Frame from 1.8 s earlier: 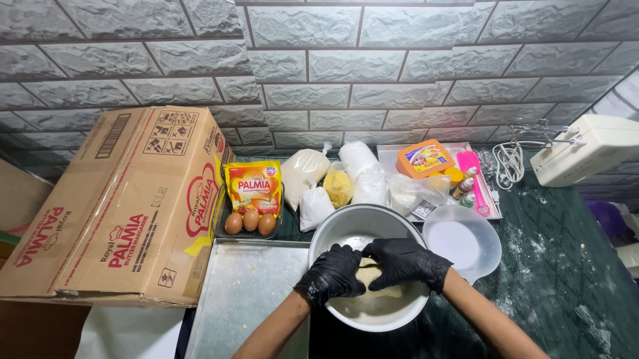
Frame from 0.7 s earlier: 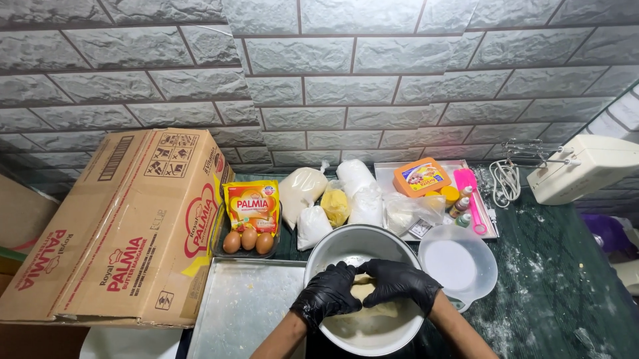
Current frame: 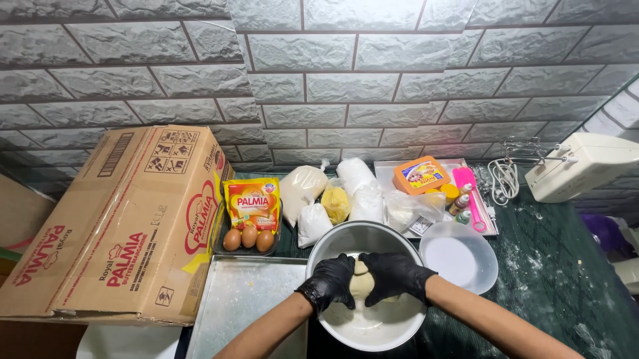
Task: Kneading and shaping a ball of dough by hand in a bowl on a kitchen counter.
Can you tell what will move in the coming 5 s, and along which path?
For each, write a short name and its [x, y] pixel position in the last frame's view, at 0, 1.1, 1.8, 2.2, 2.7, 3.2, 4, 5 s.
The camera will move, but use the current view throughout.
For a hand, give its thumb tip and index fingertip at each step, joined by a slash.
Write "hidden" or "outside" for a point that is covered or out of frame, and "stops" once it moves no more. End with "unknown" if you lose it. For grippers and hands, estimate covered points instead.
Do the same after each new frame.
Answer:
left hand: [354, 318]/[358, 260] [350, 293]/[352, 278] [353, 290]/[348, 262] [345, 271]/[344, 246] [363, 301]/[353, 273] [352, 299]/[350, 259] [360, 277]/[354, 258] [359, 295]/[356, 261]
right hand: [368, 307]/[359, 265] [373, 306]/[363, 271] [364, 294]/[357, 259] [350, 290]/[349, 273] [375, 306]/[361, 265] [366, 302]/[355, 244] [367, 296]/[356, 249] [364, 293]/[358, 258]

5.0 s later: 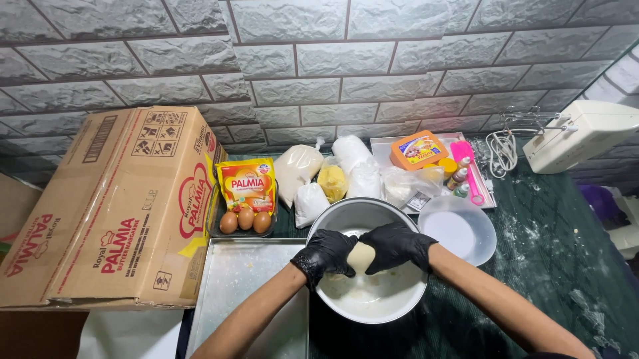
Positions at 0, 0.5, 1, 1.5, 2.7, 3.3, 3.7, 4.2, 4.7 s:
pale ball of dough: [360, 257] [373, 218] [365, 226] [387, 250] [381, 248] [362, 231] [362, 262] [373, 261] [362, 240]
left hand: [359, 274]/[354, 240] [373, 205]/[345, 152] [371, 190]/[362, 189] [370, 274]/[384, 212] [373, 273]/[373, 213] [350, 229]/[345, 212] [353, 271]/[369, 239] [364, 281]/[364, 241] [361, 230]/[352, 232]
right hand: [363, 271]/[356, 237] [374, 237]/[371, 212] [360, 270]/[360, 235] [372, 265]/[366, 235] [378, 247]/[368, 244] [365, 184]/[352, 206] [377, 289]/[371, 257] [383, 282]/[373, 256] [374, 254]/[368, 230]

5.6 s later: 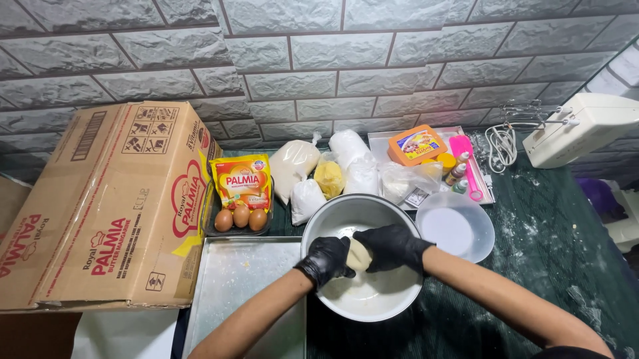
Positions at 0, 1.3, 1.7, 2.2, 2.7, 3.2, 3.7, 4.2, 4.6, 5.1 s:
pale ball of dough: [357, 254] [358, 254] [360, 256] [364, 260] [357, 246] [366, 219] [358, 251] [353, 248] [355, 263] [358, 259]
left hand: [355, 275]/[346, 241] [347, 283]/[350, 237] [349, 271]/[349, 247] [356, 277]/[359, 247] [344, 260]/[340, 240] [345, 226]/[347, 199] [345, 258]/[344, 241] [348, 255]/[341, 236] [341, 269]/[343, 241] [346, 281]/[345, 251]
right hand: [367, 275]/[353, 237] [371, 290]/[359, 228] [363, 279]/[368, 252] [374, 281]/[367, 250] [367, 255]/[363, 232] [381, 224]/[379, 196] [364, 264]/[362, 243] [364, 269]/[348, 224] [362, 272]/[353, 232] [363, 285]/[352, 242]

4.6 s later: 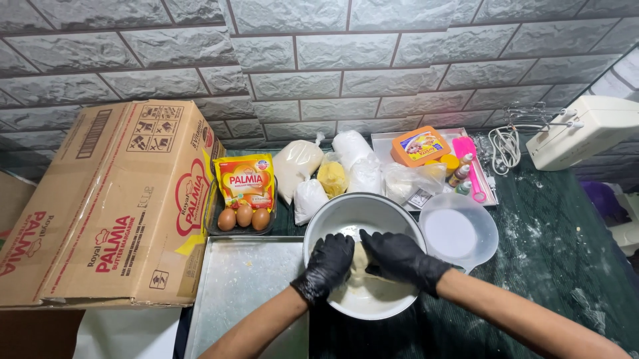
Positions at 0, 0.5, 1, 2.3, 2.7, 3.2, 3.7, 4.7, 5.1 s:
pale ball of dough: [359, 263] [362, 259] [356, 253] [361, 250] [360, 252] [361, 245] stops
left hand: [344, 270]/[347, 241] [350, 281]/[349, 252] [342, 250]/[339, 232] [361, 250]/[352, 241] [346, 268]/[356, 241] [357, 244]/[350, 242] [352, 232]/[349, 233] [341, 261]/[352, 234] [351, 252]/[345, 240]
right hand: [367, 273]/[358, 233] [367, 285]/[356, 243] [374, 265]/[359, 230] [362, 251]/[362, 239] [376, 266]/[360, 237] [365, 251]/[366, 240] [362, 238]/[365, 233] [363, 254]/[368, 233] [366, 266]/[363, 234]

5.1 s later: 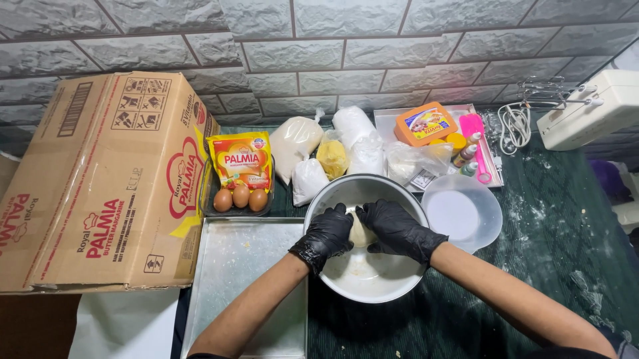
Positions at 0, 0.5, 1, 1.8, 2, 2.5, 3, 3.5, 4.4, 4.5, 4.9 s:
pale ball of dough: [358, 230] [359, 228] [362, 242] [382, 190] [377, 196] [388, 214] [386, 224] [392, 235] [403, 263] [400, 261] [393, 249]
left hand: [351, 237]/[345, 225] [343, 238]/[345, 217] [343, 246]/[347, 230] [375, 194]/[363, 155] [368, 186]/[355, 157] [365, 198]/[363, 184] [355, 205]/[352, 210] [331, 196]/[340, 212] [381, 243]/[374, 195] [383, 238]/[376, 193] [379, 214]/[368, 179]
right hand: [367, 252]/[364, 219] [361, 247]/[358, 216] [380, 264]/[360, 219] [393, 217]/[402, 161] [398, 212]/[402, 163] [435, 175]/[417, 175] [424, 191]/[405, 189] [468, 193]/[457, 204] [433, 252]/[417, 188] [428, 248]/[413, 188] [402, 227]/[397, 184]

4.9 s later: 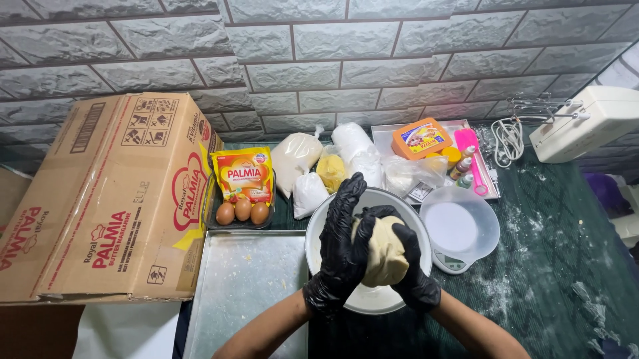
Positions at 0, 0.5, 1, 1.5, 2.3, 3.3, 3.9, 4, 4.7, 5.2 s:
pale ball of dough: [382, 250] [359, 226] [374, 236] [372, 234] [366, 238] [364, 236] [383, 265] [386, 264] [383, 246] [377, 251]
left hand: [368, 217]/[358, 184] [341, 231]/[333, 208] [368, 240]/[366, 216] [351, 238]/[358, 207] [367, 226]/[361, 218] [351, 225]/[348, 209] [364, 267]/[347, 238] [364, 281]/[352, 237] [361, 242]/[365, 214] [361, 234]/[361, 210]
right hand: [389, 229]/[386, 189] [393, 210]/[382, 191] [390, 241]/[383, 203] [389, 258]/[389, 194] [360, 266]/[363, 213] [387, 247]/[381, 202] [399, 243]/[390, 244] [407, 246]/[403, 246] [426, 222]/[412, 232] [397, 250]/[391, 225]

